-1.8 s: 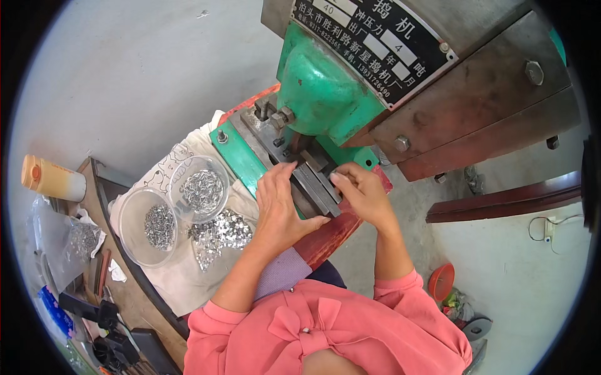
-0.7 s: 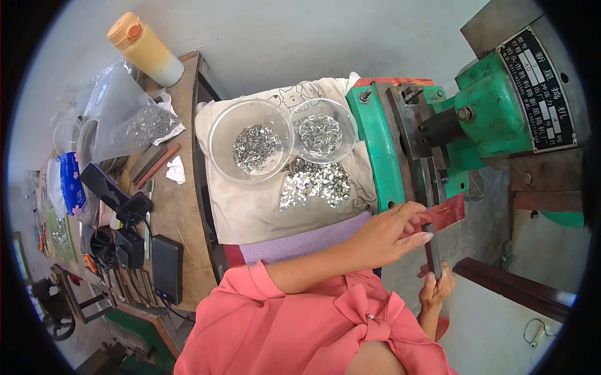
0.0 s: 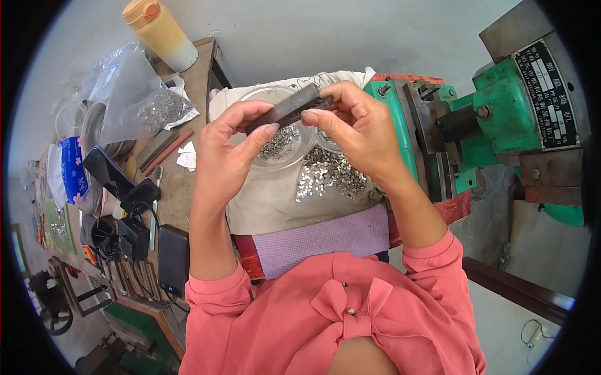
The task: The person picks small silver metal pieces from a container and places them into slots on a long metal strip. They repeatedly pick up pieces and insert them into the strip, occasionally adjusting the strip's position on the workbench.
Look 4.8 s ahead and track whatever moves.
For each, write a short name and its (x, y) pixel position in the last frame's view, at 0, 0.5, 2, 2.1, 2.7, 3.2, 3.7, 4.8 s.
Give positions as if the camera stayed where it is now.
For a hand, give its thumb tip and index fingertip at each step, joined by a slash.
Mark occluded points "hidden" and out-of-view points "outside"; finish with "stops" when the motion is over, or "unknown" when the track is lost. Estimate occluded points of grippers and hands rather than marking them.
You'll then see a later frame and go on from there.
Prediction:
slotted dark metal strip: (289, 112) (329, 233) (321, 239) (321, 239) (321, 239) (321, 239) (321, 239) hidden
plain flat metal strip: (284, 107) (375, 231) (381, 224) stops
left hand: (271, 129)/(270, 111) (308, 240)/(315, 234) (298, 212)/(297, 203) (299, 209)/(298, 202) (291, 218)/(291, 212) (287, 218)/(286, 213) (304, 247)/(301, 242) (322, 248)/(316, 237)
right hand: (308, 115)/(311, 101) (393, 224)/(391, 228) (316, 210)/(317, 204) (314, 207)/(315, 201) (320, 244)/(321, 239) (303, 214)/(303, 208) (313, 226)/(315, 222) (308, 209)/(307, 204)

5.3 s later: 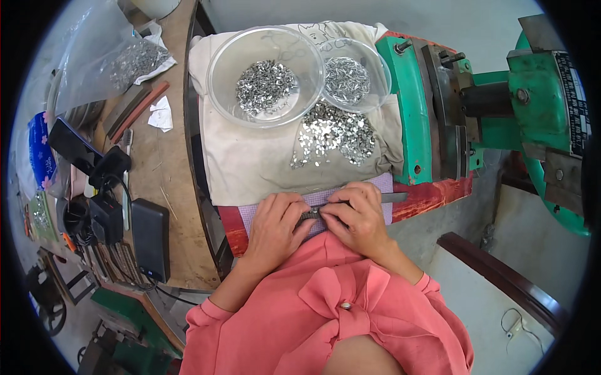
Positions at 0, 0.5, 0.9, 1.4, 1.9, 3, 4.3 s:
left hand: (310, 223)/(305, 209) (304, 219)/(303, 214) (306, 220)/(306, 214) (293, 202)/(294, 198) (281, 192)/(286, 183) (278, 192)/(277, 181) (272, 197)/(272, 191)
right hand: (327, 215)/(328, 210) (313, 174)/(313, 167) (312, 175)/(314, 170) (315, 175)/(318, 170) (319, 178)/(320, 173) (325, 187)/(325, 180) (335, 203)/(336, 197)

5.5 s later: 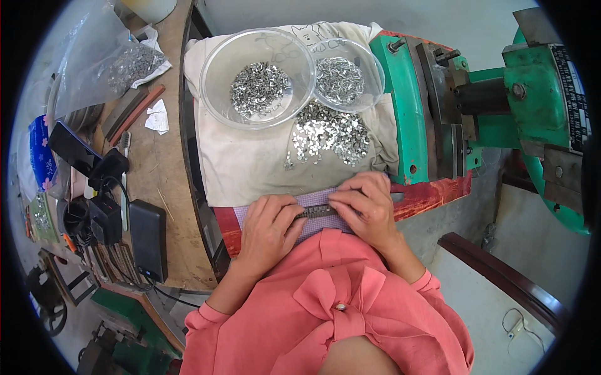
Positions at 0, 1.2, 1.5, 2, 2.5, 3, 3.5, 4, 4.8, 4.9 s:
slotted dark metal strip: (318, 212) (322, 211) (314, 212) (318, 213) (322, 211) (322, 210) (324, 211) (327, 210) (333, 209) (332, 209)
left hand: (299, 220)/(298, 213) (309, 220)/(305, 212) (308, 222)/(304, 209) (304, 224)/(301, 210) (312, 221)/(311, 212) (309, 219)/(309, 215) (316, 222)/(312, 211) (318, 216)/(316, 210) (323, 221)/(324, 213) (323, 218)/(325, 212)
right hand: (334, 202)/(335, 196) (324, 173)/(325, 169) (324, 215)/(327, 209) (325, 168)/(327, 162) (329, 190)/(331, 184) (336, 185)/(338, 179) (319, 167)/(321, 164) (322, 170)/(326, 164) (326, 160)/(329, 153) (322, 156)/(326, 151)

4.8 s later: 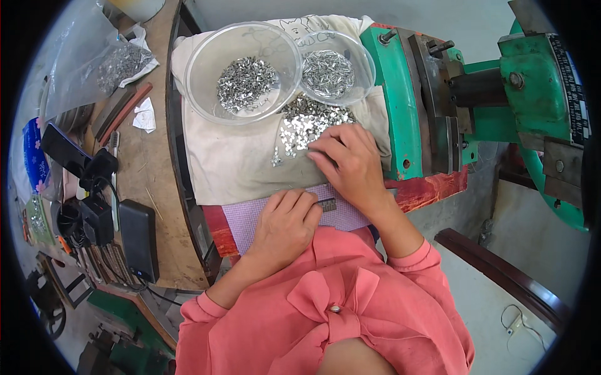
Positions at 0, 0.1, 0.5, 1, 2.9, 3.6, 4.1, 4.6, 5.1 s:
slotted dark metal strip: (323, 205) (322, 206) (306, 210) (306, 210) (322, 206) (314, 208) (310, 208) (310, 208) (325, 205)
left hand: (314, 218)/(314, 210) (314, 215)/(315, 209) (280, 181)/(281, 174) (277, 180)/(278, 173) (316, 217)/(313, 208) (298, 207)/(299, 202) (288, 209)/(288, 206) (296, 210)/(296, 208) (318, 212)/(315, 207)
right hand: (315, 155)/(318, 148) (311, 151)/(314, 146) (325, 181)/(325, 175) (335, 200)/(334, 193) unknown

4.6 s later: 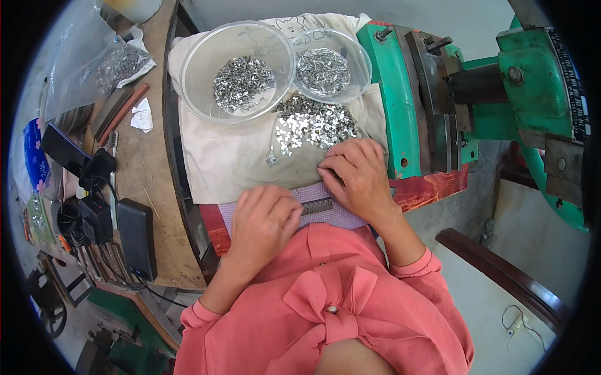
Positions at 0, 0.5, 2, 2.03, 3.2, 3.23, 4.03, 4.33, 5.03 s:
slotted dark metal strip: (308, 207) (322, 205) (305, 210) (305, 210) (303, 209) (303, 209) (301, 210) (302, 210) (297, 212)
left hand: (293, 209)/(293, 207) (315, 211)/(312, 206) (275, 221)/(272, 214) (276, 222)/(272, 214) (276, 223)/(278, 216) (276, 222)/(278, 216) (251, 184)/(251, 176) stops
right hand: (324, 171)/(328, 166) (325, 173)/(332, 168) (299, 162)/(300, 156) (298, 161)/(300, 155) (337, 214)/(334, 207) (337, 215)/(333, 208) (332, 211)/(329, 207) (327, 212)/(325, 207) (300, 196)/(302, 193)

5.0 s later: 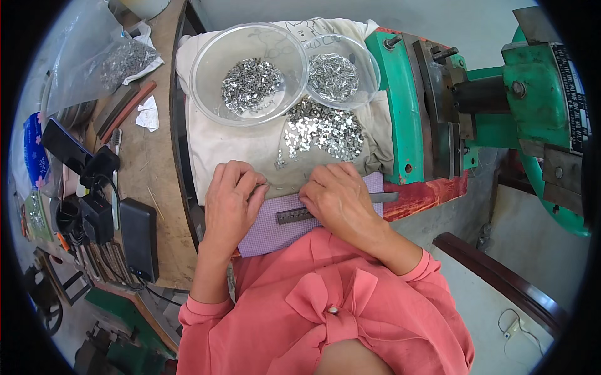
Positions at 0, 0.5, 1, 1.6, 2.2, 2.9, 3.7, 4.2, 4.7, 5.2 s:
left hand: (261, 189)/(258, 182) (289, 220)/(285, 216) (296, 218)/(288, 212) (280, 213)/(278, 206) (294, 225)/(289, 212) (276, 198)/(274, 192) (288, 194)/(288, 188) (271, 198)/(272, 189) (272, 199)/(271, 192) (268, 200)/(267, 194)
right hand: (306, 199)/(308, 196) (311, 202)/(315, 200) (316, 196)/(316, 194) (345, 121)/(348, 116) (304, 202)/(308, 201) (311, 197)/(315, 193) (313, 182)/(314, 176) (311, 185)/(315, 180) (309, 203)/(311, 199) (332, 151)/(333, 145)

